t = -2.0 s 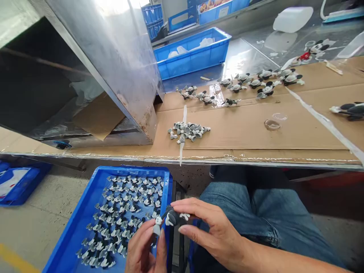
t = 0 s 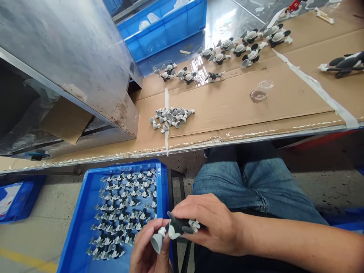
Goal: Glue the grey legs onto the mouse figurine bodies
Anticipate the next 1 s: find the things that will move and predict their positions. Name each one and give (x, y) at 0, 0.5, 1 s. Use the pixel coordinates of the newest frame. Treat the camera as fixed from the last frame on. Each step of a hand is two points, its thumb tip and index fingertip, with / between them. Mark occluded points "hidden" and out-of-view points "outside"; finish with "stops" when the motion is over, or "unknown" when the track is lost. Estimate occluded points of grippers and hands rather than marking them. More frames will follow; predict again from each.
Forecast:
black and white mouse figurine body: (178, 227) (184, 230) (189, 238)
grey cone-shaped leg piece: (158, 240) (165, 233) (172, 226)
right hand: (180, 233)/(173, 218) (188, 228)/(178, 225) (201, 241)/(188, 231)

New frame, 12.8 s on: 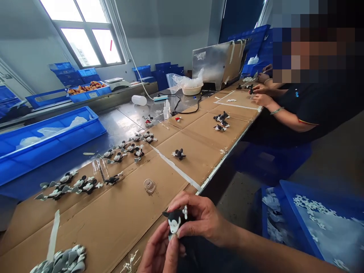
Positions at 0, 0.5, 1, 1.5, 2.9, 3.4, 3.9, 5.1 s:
black and white mouse figurine body: (176, 219) (174, 192) (154, 172) (148, 180) (143, 186) (142, 185) (147, 181) (154, 211)
grey cone-shaped leg piece: hidden (138, 229) (137, 229) (142, 233) (136, 241) (137, 240) (136, 238) (132, 237)
right hand: (176, 236)/(170, 209) (170, 202)/(167, 188) (156, 176)/(151, 170) (153, 180)/(144, 181) (149, 184)/(140, 187) (147, 184)/(141, 185) (147, 185)/(145, 175) (150, 222)/(152, 208)

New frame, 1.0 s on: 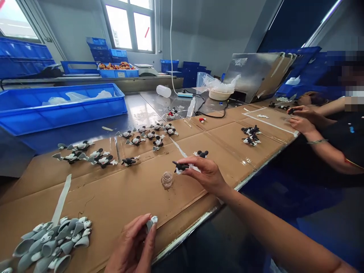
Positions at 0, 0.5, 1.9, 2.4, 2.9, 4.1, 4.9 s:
black and white mouse figurine body: (181, 167) (173, 173) (168, 178) (167, 176) (178, 173) (179, 209) (177, 212)
grey cone-shaped leg piece: (152, 222) (154, 227) (150, 236) (150, 235) (150, 232) (148, 230) (155, 229)
left hand: (153, 232)/(151, 218) (153, 236)/(152, 221) (152, 234)/(153, 221) (154, 235)/(151, 225) (149, 233)/(145, 221) (149, 232)/(140, 224) (163, 228)/(151, 219)
right hand: (181, 171)/(178, 163) (177, 174)/(169, 172) (173, 177)/(164, 178) (170, 177)/(163, 176) (175, 178)/(172, 166) (176, 222)/(176, 205) (176, 221)/(172, 207)

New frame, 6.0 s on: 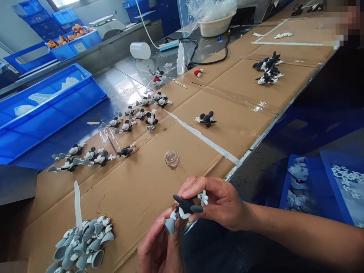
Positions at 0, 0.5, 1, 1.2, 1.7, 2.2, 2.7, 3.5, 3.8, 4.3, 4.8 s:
black and white mouse figurine body: (187, 206) (188, 210) (190, 216) (191, 217) (194, 223) (198, 228) (200, 232) (180, 219) (181, 231) (189, 255) outside
grey cone-shaped leg piece: (171, 223) (173, 224) (177, 229) (178, 229) (177, 233) (181, 234) (185, 236) (166, 237) (167, 248) outside outside
left hand: (180, 214)/(163, 220) (181, 220)/(165, 222) (173, 242)/(169, 226) (174, 243)/(170, 227) (177, 247)/(170, 230) (181, 233)/(174, 231) (182, 237)/(181, 234) (173, 237)/(154, 227) (179, 248)/(158, 238) (182, 267)/outside outside
right hand: (188, 219)/(184, 201) (192, 219)/(187, 208) (194, 224)/(190, 214) (193, 226)/(189, 213) (196, 229)/(185, 217) (195, 228)/(188, 220) (196, 224)/(191, 226) (183, 250)/(181, 237) outside/(180, 231) outside/(180, 242) outside

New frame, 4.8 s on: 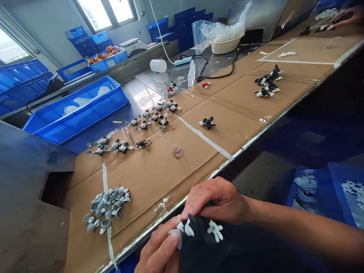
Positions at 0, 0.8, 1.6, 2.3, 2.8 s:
black and white mouse figurine body: (197, 227) outside outside outside outside
grey cone-shaped leg piece: (177, 236) (152, 270) outside outside outside
left hand: (180, 240)/(179, 235) outside/(162, 268) outside outside outside
right hand: (194, 214)/(190, 217) outside outside outside outside

